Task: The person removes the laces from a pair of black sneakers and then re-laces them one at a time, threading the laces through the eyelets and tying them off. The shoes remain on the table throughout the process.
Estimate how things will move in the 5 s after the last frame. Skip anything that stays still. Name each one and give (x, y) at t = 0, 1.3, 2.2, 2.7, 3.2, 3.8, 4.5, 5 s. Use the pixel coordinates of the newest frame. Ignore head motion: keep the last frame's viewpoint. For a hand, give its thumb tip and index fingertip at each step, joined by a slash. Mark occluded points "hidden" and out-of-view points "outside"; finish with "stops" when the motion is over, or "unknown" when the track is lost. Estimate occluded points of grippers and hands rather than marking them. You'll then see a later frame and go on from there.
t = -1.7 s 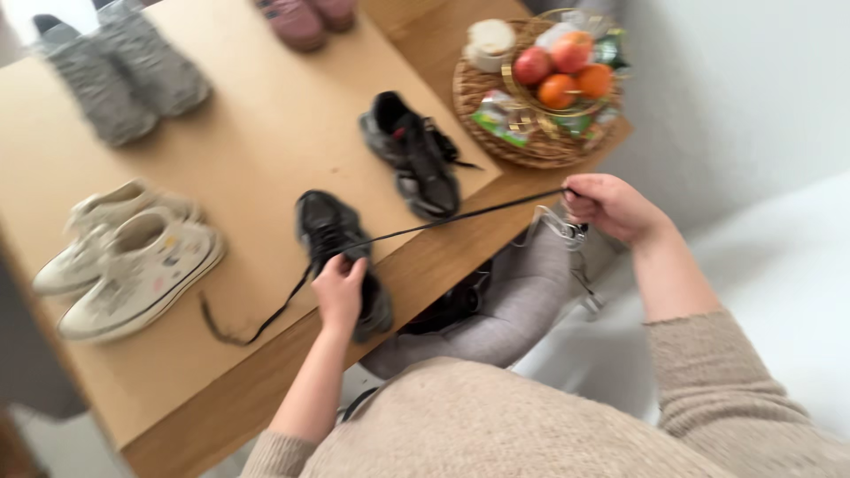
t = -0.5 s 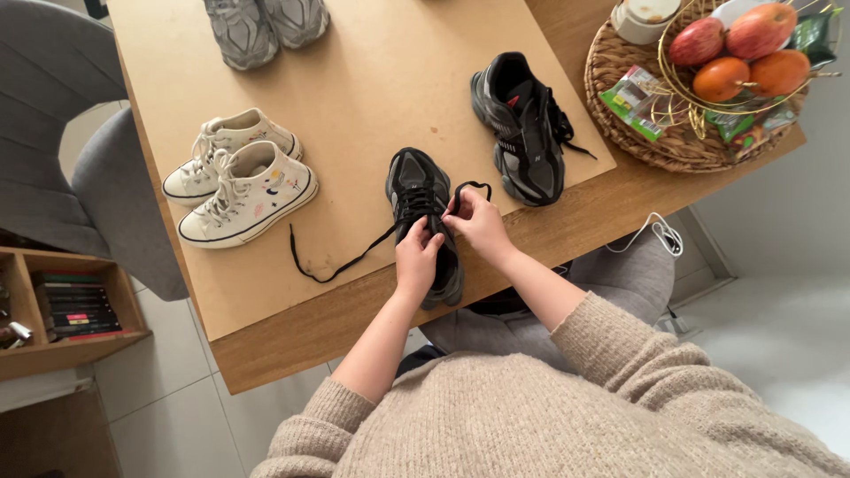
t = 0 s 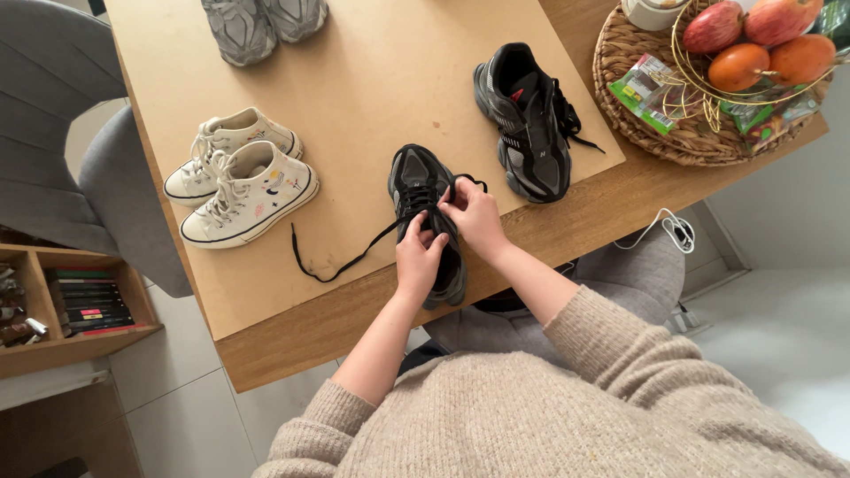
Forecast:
black and gray sneaker: (428, 222) (429, 245) (428, 237) (430, 242) (430, 242) (433, 232) stops
black shoelace: (425, 207) (381, 289) (416, 207) (420, 204) (406, 175) (418, 201) (426, 207) (426, 205)
left hand: (446, 236)/(427, 212) (266, 320)/(305, 290) (400, 220)/(397, 214) (398, 208)/(396, 205) (372, 199)/(374, 202) (401, 220)/(399, 219) (413, 219)/(408, 213) (415, 221)/(406, 214)
right hand: (443, 203)/(449, 202) (439, 246)/(461, 219) (420, 229)/(428, 215) (432, 190)/(425, 189) (431, 150)/(417, 148) (424, 240)/(434, 226) stops

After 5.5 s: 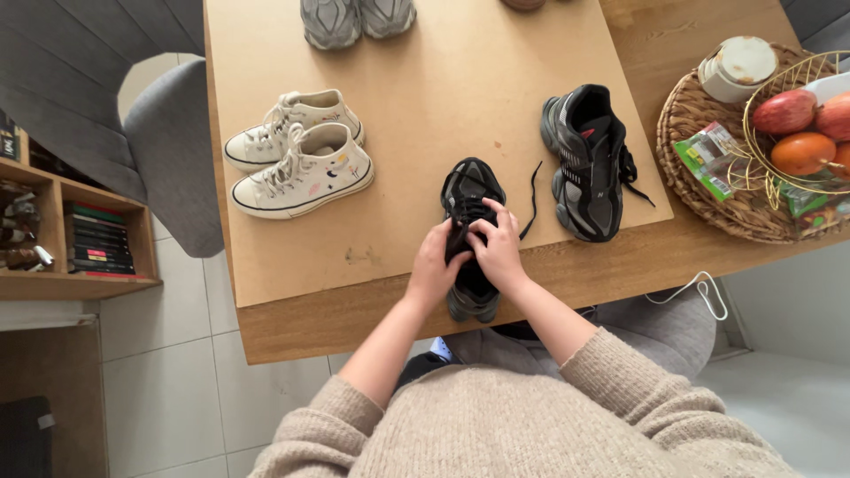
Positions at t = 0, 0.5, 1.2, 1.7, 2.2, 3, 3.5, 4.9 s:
black shoelace: (470, 211) (505, 242) (477, 224) (477, 224) (477, 224) (524, 236) (474, 221) (493, 224)
left hand: (464, 251)/(449, 222) (452, 252)/(444, 223) (457, 249)/(444, 225) (449, 251)/(449, 229) (470, 246)/(475, 215) (524, 212)/(524, 205) (468, 218)/(457, 199) (474, 240)/(472, 235)
right hand: (470, 236)/(471, 232) (695, 249)/(667, 244) (484, 243)/(495, 224) (509, 245)/(505, 231) (502, 260)/(516, 255) (482, 261)/(480, 253) (490, 226)/(490, 211) (745, 223)/(725, 230)

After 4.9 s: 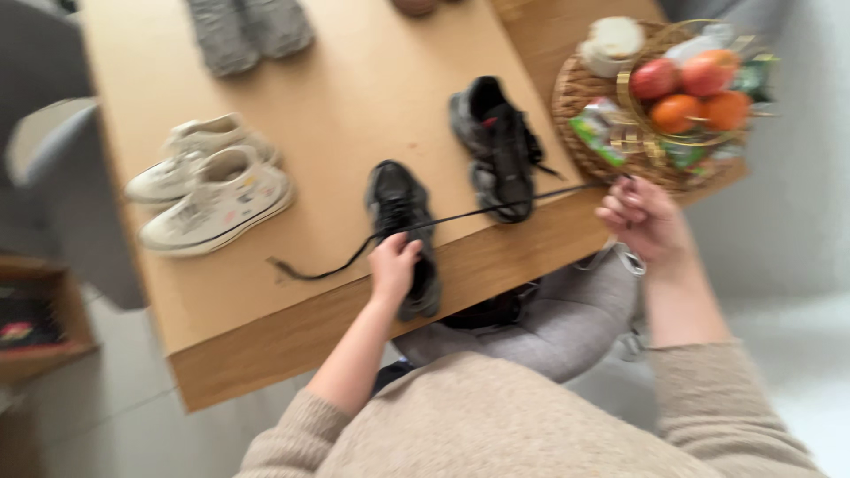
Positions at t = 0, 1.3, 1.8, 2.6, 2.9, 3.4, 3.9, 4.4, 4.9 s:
black and gray sneaker: (404, 236) (408, 245) (407, 233) (408, 238) (413, 240) (423, 240) stops
black shoelace: (425, 224) (417, 218) (414, 224) (404, 223) (406, 225) (424, 231) (409, 229) stops
left hand: (418, 243)/(415, 238) (424, 252)/(418, 245) (425, 238)/(422, 233) (420, 240)/(424, 235) (420, 240)/(419, 248) (400, 242)/(412, 241) (399, 224)/(395, 214) (419, 235)/(427, 204) (416, 249)/(395, 220)
right hand: (645, 186)/(630, 195) (556, 59)/(547, 73) (456, 219)/(456, 218) (433, 233)/(438, 218) (440, 259)/(462, 258) (441, 260)/(452, 261) (453, 251)/(465, 249) (435, 243)/(442, 250) (453, 241)/(467, 233)

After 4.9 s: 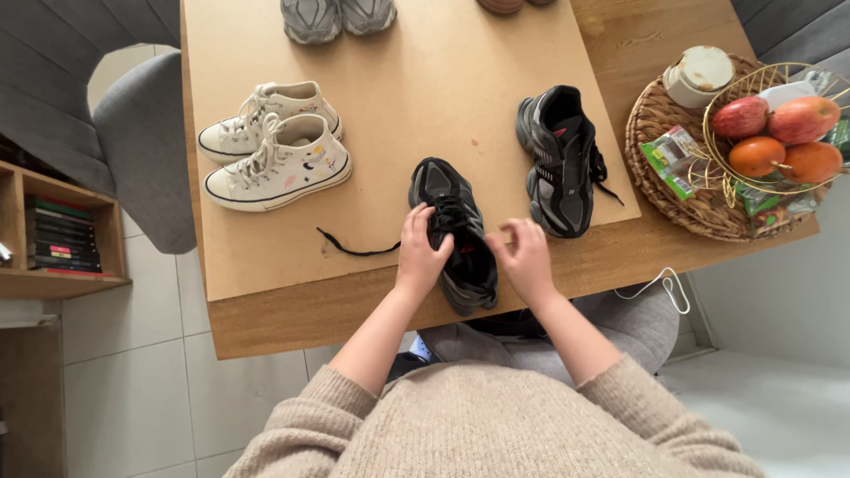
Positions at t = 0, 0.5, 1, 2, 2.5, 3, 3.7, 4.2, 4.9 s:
black shoelace: (449, 218) (449, 218) (446, 212) (438, 202) (440, 198) (444, 204) (462, 216) stops
left hand: (448, 240)/(433, 209) (437, 232)/(424, 216) (429, 198)/(427, 203) (432, 220)/(431, 217) (445, 225)/(444, 220) (449, 239)/(437, 222) (442, 235)/(424, 207) (440, 237)/(434, 207) (469, 258)/(468, 245)
right hand: (488, 239)/(503, 233) (480, 230)/(484, 224) (456, 194)/(453, 187) (453, 234)/(462, 227) (460, 231)/(462, 226) (466, 241)/(467, 239) (521, 248)/(513, 246) (484, 238)/(485, 212) (476, 252)/(476, 235)

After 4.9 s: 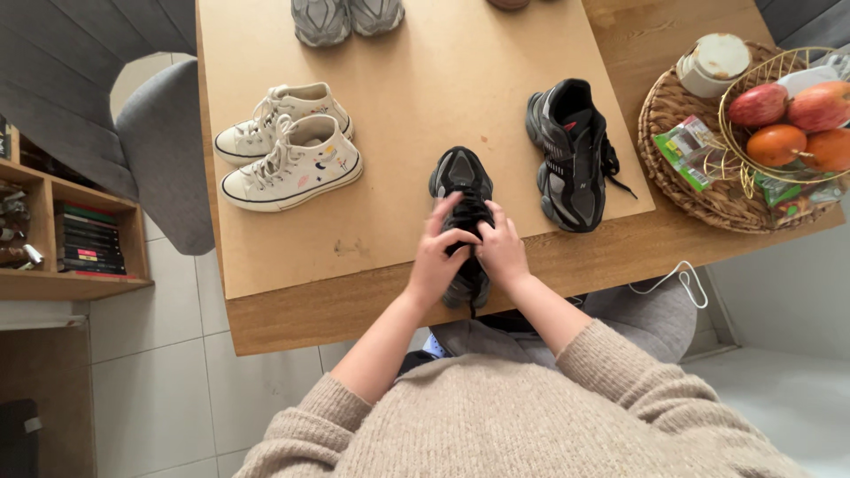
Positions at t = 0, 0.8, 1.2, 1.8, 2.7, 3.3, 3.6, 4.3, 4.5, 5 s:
black shoelace: (467, 212) (467, 212) (467, 212) (458, 204) (484, 221) (487, 189) (496, 189) (487, 211) (481, 203) (467, 209)
left hand: (473, 250)/(471, 237) (463, 231)/(459, 216) (460, 230)/(456, 220) (461, 221)/(456, 216) (459, 241)/(463, 228) (484, 129)/(465, 98) (495, 212)/(487, 201) (468, 206)/(477, 196) (468, 205)/(474, 198) (393, 204)/(412, 214)
right hand: (481, 246)/(480, 229) (462, 256)/(494, 256) (482, 223)/(495, 224) (472, 292)/(484, 274) (528, 195)/(545, 192) (489, 152)/(483, 166) (494, 155)/(490, 170) (510, 184)/(500, 179) (479, 193)/(472, 196) (521, 172)/(528, 167)

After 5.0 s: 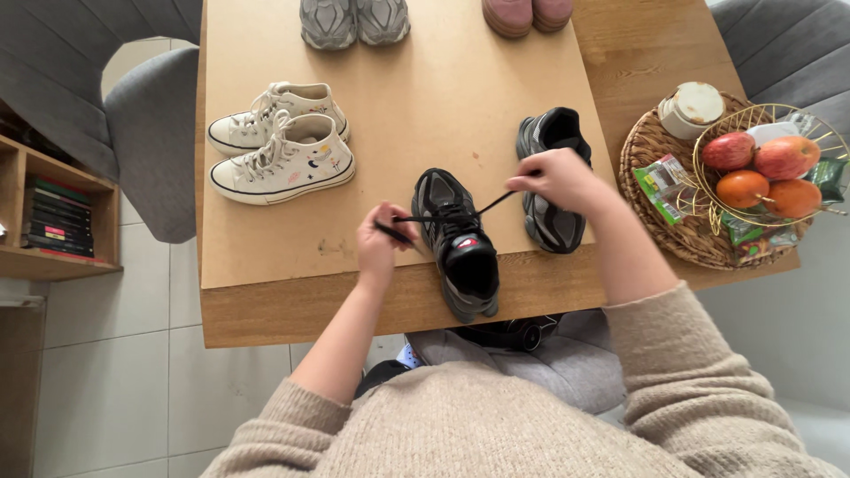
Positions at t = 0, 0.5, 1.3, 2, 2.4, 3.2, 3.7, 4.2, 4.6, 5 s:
black and gray sneaker: (457, 244) (457, 244) (457, 244) (457, 244) (457, 244) (457, 244) (457, 244) (457, 252) (429, 227) (427, 191)
black shoelace: (456, 216) (461, 236) (459, 216) (465, 219) (462, 214) (462, 218) (459, 223) (442, 227) stops
left hand: (384, 206)/(402, 218) (388, 233)/(393, 228) (459, 228)/(457, 225) (468, 228)/(464, 224) (464, 223)/(454, 221) (456, 214)/(458, 218) (412, 205)/(417, 207) (433, 179)/(424, 168) (414, 264)/(397, 277) (422, 264)/(397, 285)
right hand: (510, 186)/(518, 183) (527, 183)/(518, 191) (456, 209)/(455, 206) (471, 212)/(466, 207) (467, 227)/(465, 228) (468, 230)/(471, 224) (502, 240)/(506, 239) (489, 266)/(491, 260) (428, 173)/(420, 181) (559, 130)/(559, 120)

